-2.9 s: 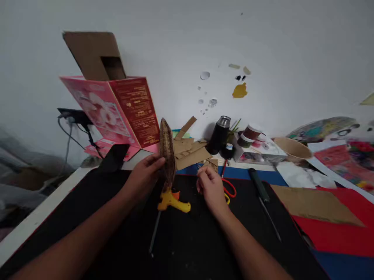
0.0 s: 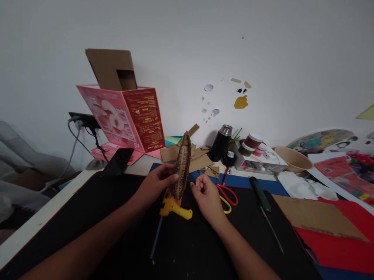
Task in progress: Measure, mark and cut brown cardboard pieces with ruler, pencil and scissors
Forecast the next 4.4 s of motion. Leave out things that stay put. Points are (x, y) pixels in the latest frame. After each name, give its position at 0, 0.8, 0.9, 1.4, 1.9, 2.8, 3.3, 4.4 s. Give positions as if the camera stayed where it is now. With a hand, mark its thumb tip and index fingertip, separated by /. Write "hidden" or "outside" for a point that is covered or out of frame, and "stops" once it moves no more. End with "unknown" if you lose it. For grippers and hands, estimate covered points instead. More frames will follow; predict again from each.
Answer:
brown cardboard boat-shaped piece: (183, 166) (189, 176) (189, 177) (185, 190) (185, 190) (185, 189) (177, 195) (173, 206)
left hand: (180, 176)/(178, 169) (186, 185)/(185, 178) (188, 186)/(186, 180) (185, 182)/(183, 179) (185, 181)/(187, 180) (184, 181)/(187, 178) (188, 187)/(191, 185) unknown
right hand: (189, 183)/(197, 188) (192, 178)/(187, 175) (192, 176)/(187, 179) (191, 179)/(186, 181) (192, 176)/(188, 185) (190, 177)/(186, 184) (206, 169)/(198, 174) (206, 170)/(199, 178)

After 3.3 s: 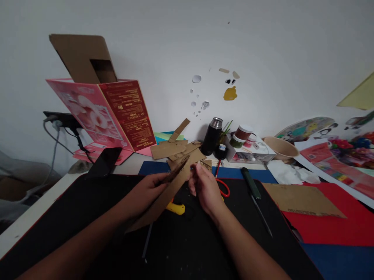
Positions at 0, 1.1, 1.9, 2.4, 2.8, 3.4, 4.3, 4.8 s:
brown cardboard boat-shaped piece: (167, 192) (163, 204) (146, 172) (114, 147) (101, 143) (96, 144) (111, 155) hidden
clear plastic ruler: hidden hidden hidden (134, 211) (134, 211) (132, 213) (141, 197) (180, 183)
right hand: (196, 163)/(188, 168) (195, 164)/(189, 173) (187, 169)/(181, 172) (158, 205)/(159, 195) (132, 203)/(131, 203) (132, 203)/(131, 203) (131, 197)/(135, 198) (176, 175)/(181, 184)

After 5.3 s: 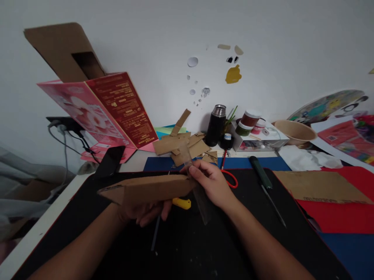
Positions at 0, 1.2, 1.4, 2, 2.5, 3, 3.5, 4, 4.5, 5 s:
brown cardboard boat-shaped piece: hidden (165, 159) (162, 156) (166, 166) (149, 146) (160, 156) stops
clear plastic ruler: (195, 185) (195, 158) (187, 165) (182, 176) (165, 168) (175, 157) stops
right hand: (188, 166)/(192, 177) (194, 162)/(198, 172) (184, 174)/(184, 179) (179, 180)/(182, 187) (177, 179)/(181, 182) (195, 156)/(201, 169) stops

